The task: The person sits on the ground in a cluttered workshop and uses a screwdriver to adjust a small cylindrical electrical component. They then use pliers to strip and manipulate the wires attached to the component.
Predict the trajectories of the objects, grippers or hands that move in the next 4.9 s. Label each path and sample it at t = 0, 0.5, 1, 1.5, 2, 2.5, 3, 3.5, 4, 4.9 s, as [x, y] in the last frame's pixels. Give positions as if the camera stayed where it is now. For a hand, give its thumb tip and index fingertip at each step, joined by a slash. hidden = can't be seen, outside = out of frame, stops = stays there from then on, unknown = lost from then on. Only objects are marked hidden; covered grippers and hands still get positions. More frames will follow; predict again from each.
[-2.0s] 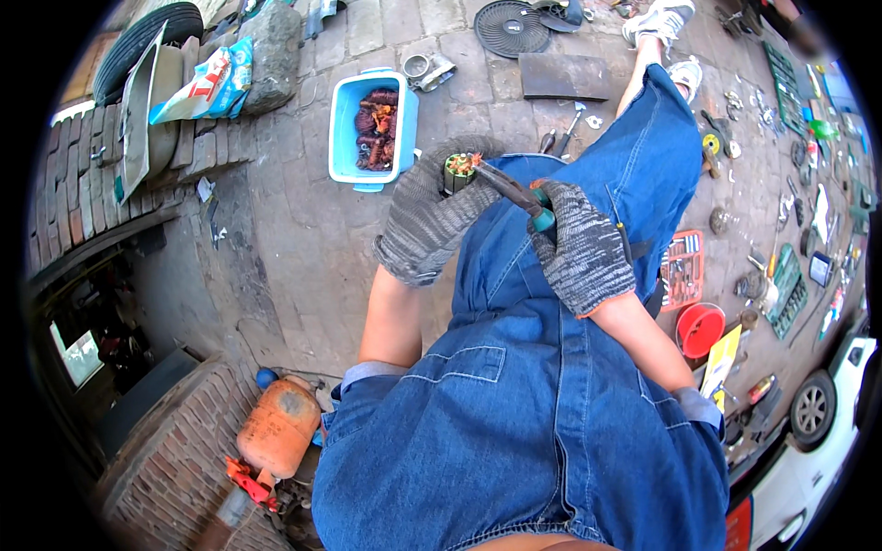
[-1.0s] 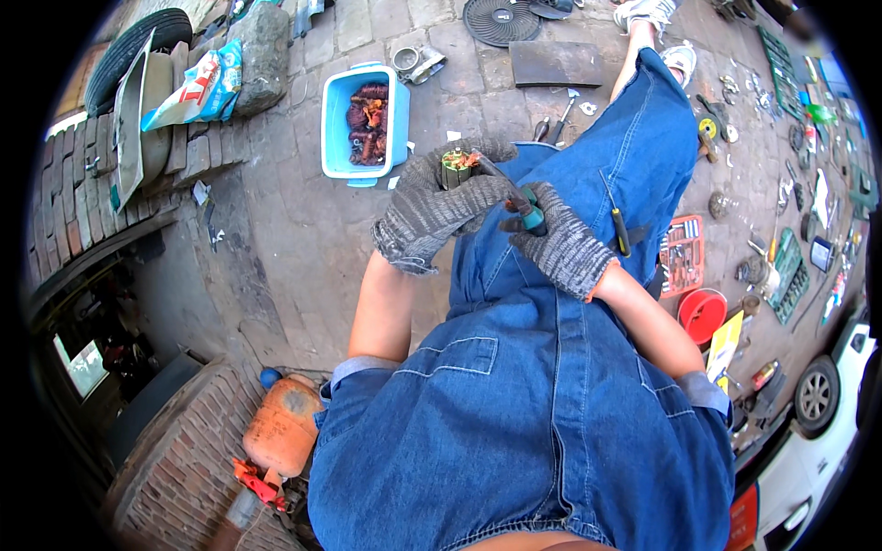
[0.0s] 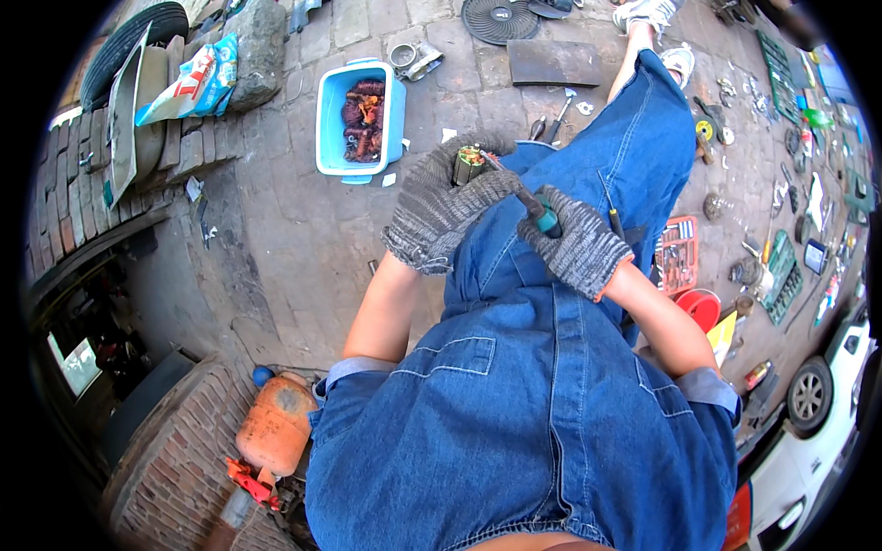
small cylindrical motor armature: [469, 164] [485, 172] [476, 167] [474, 155] [466, 145] [471, 139] [464, 133] [486, 148] [486, 145] [473, 147]
long-nose pliers with green handles: [532, 205] [538, 201] [545, 180] [537, 175] [538, 178] [529, 178] [512, 181] [537, 221] [516, 223] [516, 239]
left hand: [513, 181]/[501, 146] [498, 194]/[505, 160] [499, 187]/[505, 154] [508, 174]/[500, 137] [488, 155]/[463, 113] [496, 152]/[481, 117] [480, 134]/[489, 119] [508, 144]/[503, 130] [457, 116]/[494, 127] [472, 108]/[479, 157]
right hand: [527, 231]/[541, 201] [524, 234]/[535, 200] [553, 200]/[571, 167] [544, 203]/[562, 168] [548, 202]/[565, 172] [535, 205]/[554, 187] [514, 219]/[533, 192] [509, 260]/[520, 226] [492, 266]/[491, 244] [509, 295]/[505, 297]

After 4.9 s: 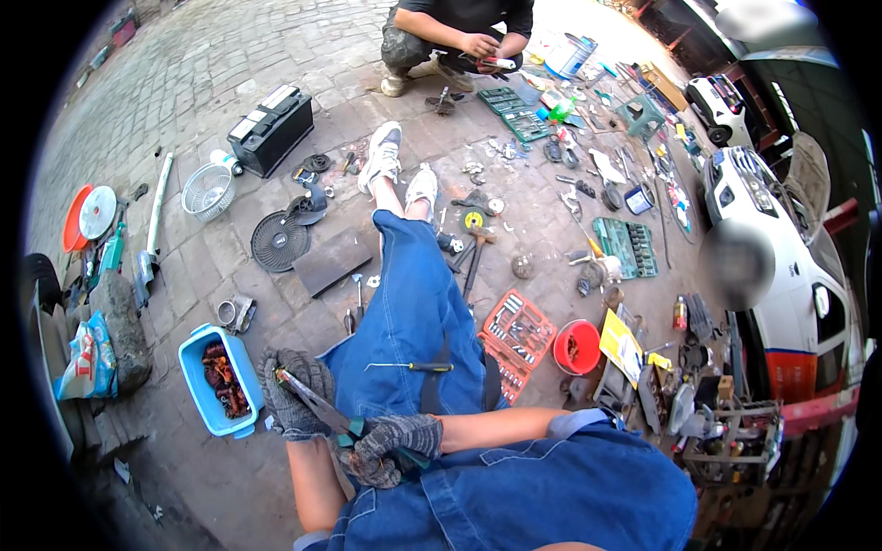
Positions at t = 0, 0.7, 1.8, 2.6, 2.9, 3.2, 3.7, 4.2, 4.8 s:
small cylindrical motor armature: [283, 377] [293, 361] [297, 362] [304, 361] [298, 362] [299, 361] [293, 362] [287, 364] hidden
long-nose pliers with green handles: [338, 422] [331, 406] [331, 407] [352, 380] [346, 383] [342, 378] [336, 380] [335, 404] [332, 405]
left hand: [268, 352]/[289, 382] [274, 344]/[286, 345] [277, 347]/[290, 343] [281, 352]/[295, 348] [279, 355]/[287, 351] [275, 351]/[291, 351] [276, 342]/[284, 341] [259, 355]/[271, 344] [276, 343]/[278, 336]
right hand: [356, 458]/[359, 461] [339, 440]/[331, 450] [360, 455]/[349, 454] [360, 413]/[356, 391] [353, 403]/[362, 382] [355, 395]/[362, 373] [341, 401]/[351, 377] [337, 441]/[332, 433] [333, 436]/[320, 422]

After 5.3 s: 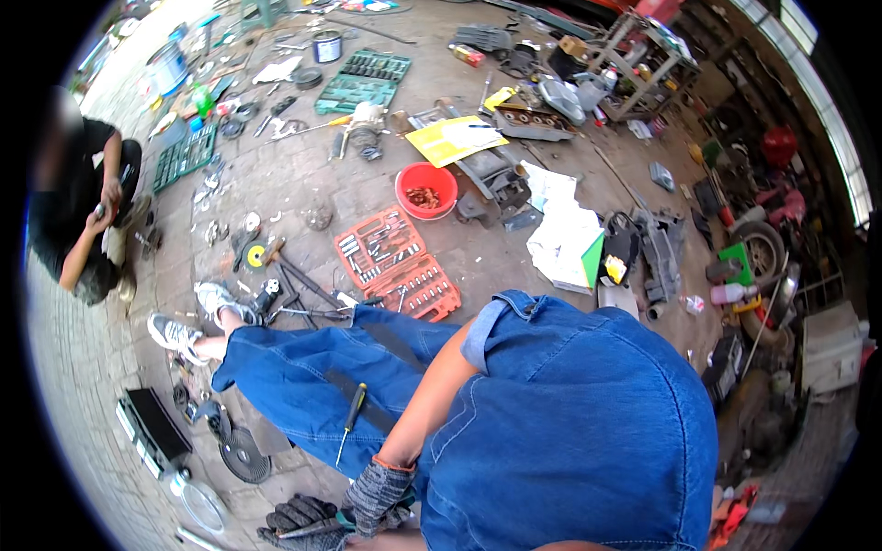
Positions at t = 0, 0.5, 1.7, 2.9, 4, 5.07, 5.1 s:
long-nose pliers with green handles: [328, 525] [293, 490] [271, 486] [273, 487] hidden [365, 467] [366, 464]
left hand: [263, 482]/[269, 471] [241, 471]/[255, 461] [196, 480]/[204, 468] [218, 508]/[230, 481] [283, 504]/[296, 494] outside/[312, 531] outside/[312, 530]
right hand: [360, 507]/[348, 505] [324, 490]/[318, 485] [267, 501]/[282, 495] [305, 505]/[302, 504] [355, 515]/[363, 512] [401, 482]/[391, 475] [402, 480]/[391, 472]

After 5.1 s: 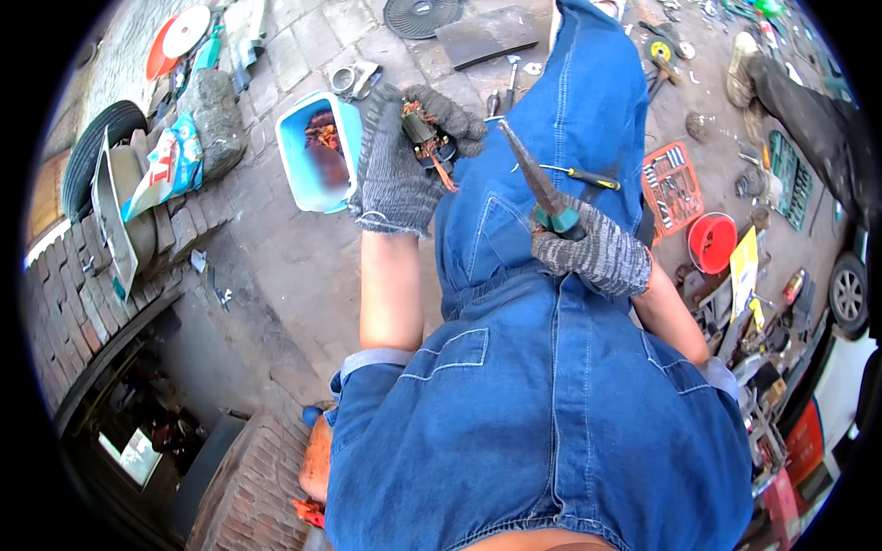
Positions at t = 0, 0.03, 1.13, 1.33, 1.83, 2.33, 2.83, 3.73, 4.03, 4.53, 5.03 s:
small cylindrical motor armature: [419, 128] [427, 131] [475, 126] [480, 124] [501, 136] [511, 137] [521, 154] [513, 148] [522, 148] [520, 154] [491, 122]
long-nose pliers with green handles: [547, 197] [550, 199] [598, 198] [599, 209] [591, 229] [579, 240] [576, 241] [596, 219] [598, 226] [589, 240] [556, 203]
small bundle of copper wire: hidden hidden [583, 232] [577, 239] [567, 244] [557, 254] [556, 256] hidden hidden hidden hidden
thin copper wire strands: [444, 175] [447, 175] [494, 177] [510, 167] [518, 177] [517, 181] [514, 197] [540, 180] [532, 194] [520, 203] [499, 159]
left hand: [381, 88]/[438, 108] [390, 89]/[443, 110] [441, 91]/[492, 95] [438, 85]/[501, 92] [482, 117]/[518, 108] [497, 120]/[533, 116] [518, 130]/[551, 140] [532, 207]/[536, 119] [537, 186]/[532, 126] [552, 185]/[541, 143] [490, 130]/[484, 105]
right hand: [535, 249]/[530, 227] [538, 250]/[533, 228] [586, 258]/[581, 235] [599, 268]/[579, 239] [596, 280]/[578, 243] [591, 283]/[581, 251] [589, 284]/[580, 251] [596, 256]/[593, 246] [598, 266]/[599, 241] [587, 272]/[589, 251] [553, 249]/[560, 246]

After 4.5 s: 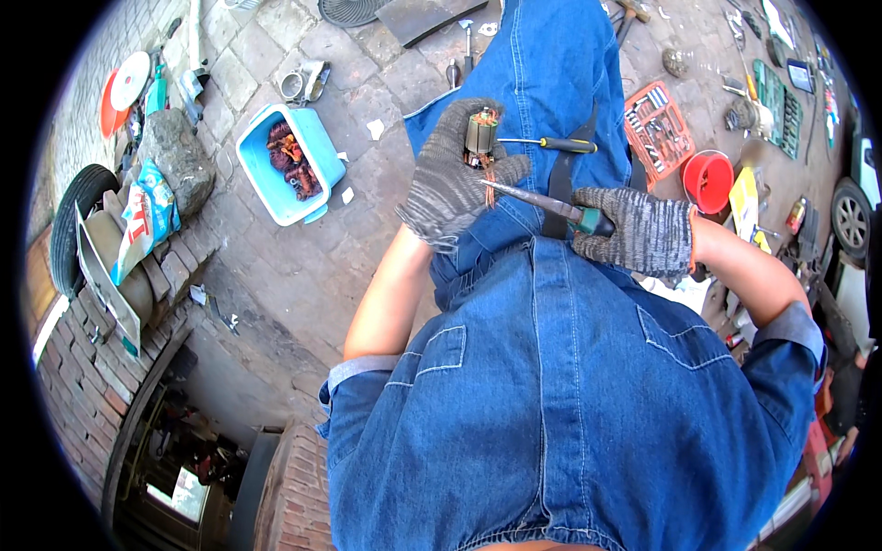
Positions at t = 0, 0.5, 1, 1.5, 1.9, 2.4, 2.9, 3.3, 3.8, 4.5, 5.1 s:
small cylindrical motor armature: [481, 134] [445, 101] [416, 131] [428, 138] [431, 153] [436, 184] [380, 181] [512, 222] [502, 190] [486, 183] [485, 179]
long-nose pliers with green handles: [573, 214] [530, 182] [502, 185] [510, 188] [552, 192] [568, 230] [591, 211] [599, 219] [596, 204] [629, 157] [598, 123]
small bundle of copper wire: hidden hidden [542, 236] [544, 236] hidden hidden hidden hidden hidden [613, 190] [562, 150]
thin copper wire strands: [491, 187] [460, 145] [436, 161] [440, 157] [448, 139] [452, 198] [499, 191] [541, 225] [541, 201] hidden hidden
left hand: [522, 162]/[503, 117] [446, 110]/[434, 84] [411, 128]/[413, 97] [429, 138]/[433, 114] [324, 153]/[327, 146] [459, 193]/[492, 176] [433, 171]/[429, 145] [529, 235]/[562, 205] [517, 200]/[517, 183] [508, 192]/[508, 168] [514, 189]/[512, 168]
right hand: [576, 251]/[576, 223] [534, 234]/[542, 228] [513, 220]/[541, 230] [519, 225]/[542, 234] [562, 245]/[566, 240] [576, 270]/[578, 239] [605, 246]/[607, 227] [632, 242]/[634, 221] [625, 222]/[625, 205] [621, 196]/[615, 190] [579, 140]/[571, 160]

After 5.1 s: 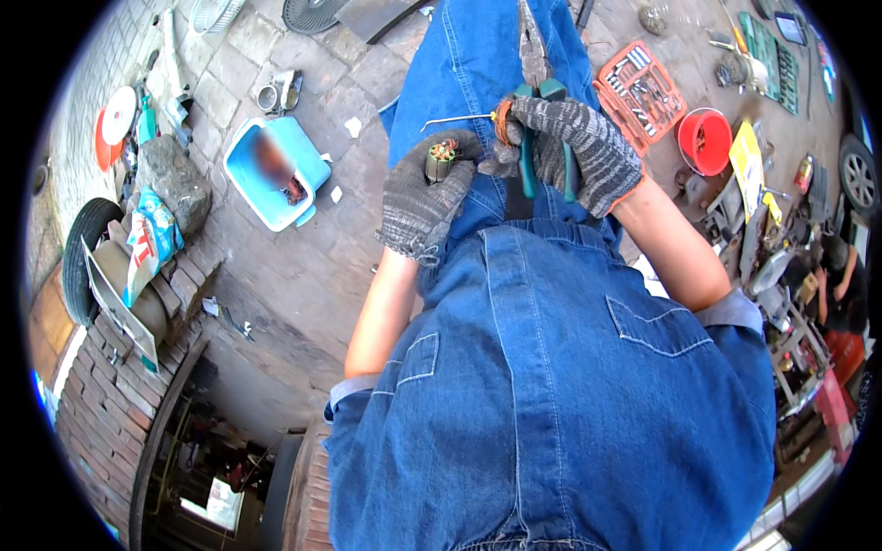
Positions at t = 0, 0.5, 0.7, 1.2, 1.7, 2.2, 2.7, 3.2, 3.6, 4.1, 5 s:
small cylindrical motor armature: [440, 161] [377, 167] [347, 178] [377, 181] [367, 196] [351, 177] [382, 147] [390, 138] [401, 121] [401, 117] [402, 109]
long-nose pliers with green handles: [537, 83] [531, 81] [540, 81] [579, 79] [580, 121] [517, 155] [526, 160] [507, 172] [513, 162] [519, 153] [512, 152]
small bundle of copper wire: [503, 118] [499, 116] [508, 117] [535, 113] [526, 172] [487, 208] [503, 207] [504, 215] [512, 221] [521, 219] [529, 214]
thin copper wire strands: hidden [459, 169] [456, 167] [437, 166] stops
left hand: [470, 168]/[468, 146] [410, 165]/[423, 142] [383, 174]/[392, 151] [425, 188]/[421, 154] [376, 236]/[422, 153] [356, 229]/[405, 131] [424, 188]/[396, 119] [432, 166]/[374, 110] [443, 149]/[385, 93] [445, 142]/[391, 88] [448, 133]/[394, 82]
right hand: [520, 105]/[514, 127] [518, 101]/[508, 116] [530, 103]/[518, 116] [582, 105]/[550, 101] [555, 185]/[544, 161] [514, 224]/[500, 194] [526, 221]/[520, 191] [523, 227]/[519, 202] [538, 223]/[522, 203] [540, 210]/[539, 201] [537, 207]/[527, 204]

